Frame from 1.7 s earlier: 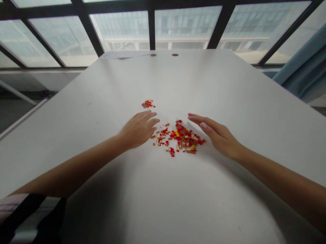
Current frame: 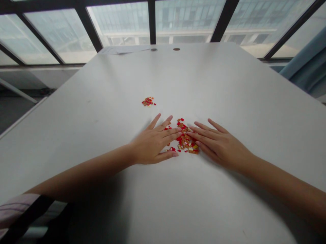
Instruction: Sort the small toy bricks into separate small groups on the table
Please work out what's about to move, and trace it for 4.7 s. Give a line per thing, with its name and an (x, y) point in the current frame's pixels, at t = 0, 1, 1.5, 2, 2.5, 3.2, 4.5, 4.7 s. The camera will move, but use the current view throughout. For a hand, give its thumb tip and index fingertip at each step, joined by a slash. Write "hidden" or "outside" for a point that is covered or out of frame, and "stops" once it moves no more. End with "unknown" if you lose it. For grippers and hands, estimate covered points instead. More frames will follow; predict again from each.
large pile of toy bricks: (185, 139) (186, 142) (186, 144) (183, 144) (181, 142) (174, 138) (174, 137) (172, 137)
left hand: (179, 155)/(184, 135) (180, 141)/(183, 141) (178, 143)/(181, 143) (178, 129)/(179, 129) (180, 115)/(182, 113) (158, 124)/(162, 120) (157, 123)/(156, 124) (157, 123)/(157, 125)
right hand: (198, 142)/(185, 135) (195, 125)/(194, 126) (188, 126)/(192, 127) (192, 125)/(191, 125) (200, 125)/(196, 124) (178, 126)/(170, 122) (180, 126)/(176, 123) (178, 130)/(175, 128)

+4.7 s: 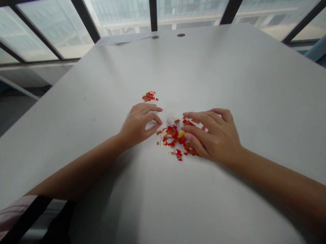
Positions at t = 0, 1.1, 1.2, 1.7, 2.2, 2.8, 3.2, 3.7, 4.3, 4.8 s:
left hand: (159, 123)/(160, 125) (159, 124)/(159, 125) (158, 124)/(159, 126) (158, 122)/(158, 123) (158, 123)/(157, 125) (161, 124)/(158, 125) (161, 124)/(160, 126) (163, 124)/(164, 124) (163, 126)/(166, 125) (162, 125)/(162, 125)
right hand: (186, 133)/(183, 130) (187, 130)/(183, 130) (188, 130)/(183, 130) (188, 131)/(184, 130) (188, 131)/(183, 130) (184, 136)/(177, 133) (185, 138)/(174, 133) (181, 139)/(171, 128) (184, 136)/(172, 128) (203, 123)/(185, 126)

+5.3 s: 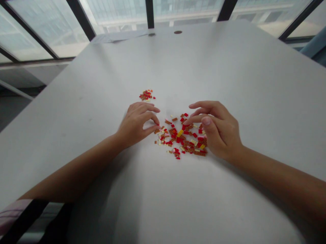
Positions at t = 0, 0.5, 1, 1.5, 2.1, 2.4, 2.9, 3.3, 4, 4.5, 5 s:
small brown brick: hidden hidden hidden hidden hidden hidden hidden hidden (175, 134) (177, 135) (194, 129)
left hand: (160, 125)/(157, 124) (160, 126)/(163, 122) (163, 129)/(165, 127) (163, 130)/(166, 127) (162, 132)/(167, 130) stops
right hand: (203, 118)/(185, 125) (203, 118)/(186, 126) (188, 127)/(182, 133) (189, 127)/(180, 128) (184, 130)/(177, 130) (183, 136)/(177, 136) (183, 139)/(175, 136) (183, 140)/(171, 136) (179, 133)/(176, 134) (181, 132)/(179, 133) (197, 125)/(195, 129)

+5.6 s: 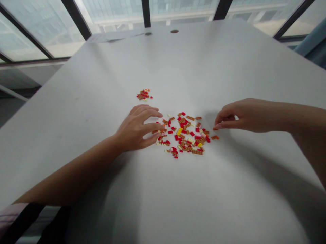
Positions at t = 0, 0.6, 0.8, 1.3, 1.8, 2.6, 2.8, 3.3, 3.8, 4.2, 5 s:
right hand: (215, 125)/(216, 130) (206, 119)/(212, 124) (196, 136)/(196, 140) (184, 140)/(186, 145) (182, 135)/(184, 139) (185, 131)/(179, 135) (187, 132)/(174, 138) (194, 129)/(178, 136) (200, 122)/(184, 128) (183, 127)/(177, 129) (183, 124)/(180, 128)

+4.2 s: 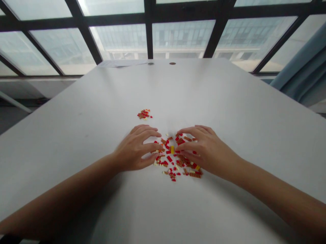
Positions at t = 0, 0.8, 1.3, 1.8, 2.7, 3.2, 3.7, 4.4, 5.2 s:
large pile of toy bricks: (177, 159) (176, 157) (176, 157) (177, 157) (177, 172) (177, 176) (178, 173) (177, 165) (179, 164)
left hand: (157, 151)/(162, 149) (156, 150)/(162, 149) (156, 150)/(162, 148) (156, 150)/(162, 148) (157, 155)/(157, 157) (156, 158)/(156, 160) (156, 157)/(157, 158) (157, 152)/(157, 153) (157, 150)/(158, 152)
right hand: (180, 151)/(175, 151) (180, 147)/(177, 150) (180, 152)/(176, 154) (182, 146)/(177, 146) (196, 183)/(183, 174) (198, 185)/(184, 176) (198, 176)/(183, 169) (201, 173)/(188, 169) (202, 173)/(189, 170)

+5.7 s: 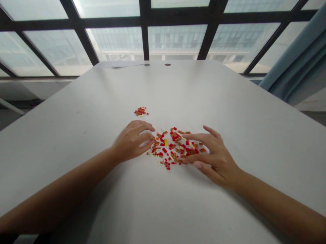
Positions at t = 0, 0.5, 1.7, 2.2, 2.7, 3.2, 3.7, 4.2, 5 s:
left hand: (153, 139)/(153, 140) (152, 138)/(153, 140) (152, 139)/(153, 140) (153, 140)/(153, 142) (153, 139)/(157, 135) stops
right hand: (194, 159)/(183, 160) (192, 154)/(183, 155) (197, 147)/(183, 145) (194, 144)/(182, 140) (195, 142)/(182, 139) (192, 143)/(180, 139) (194, 139)/(185, 134) (196, 137)/(187, 133) (204, 135)/(197, 132)

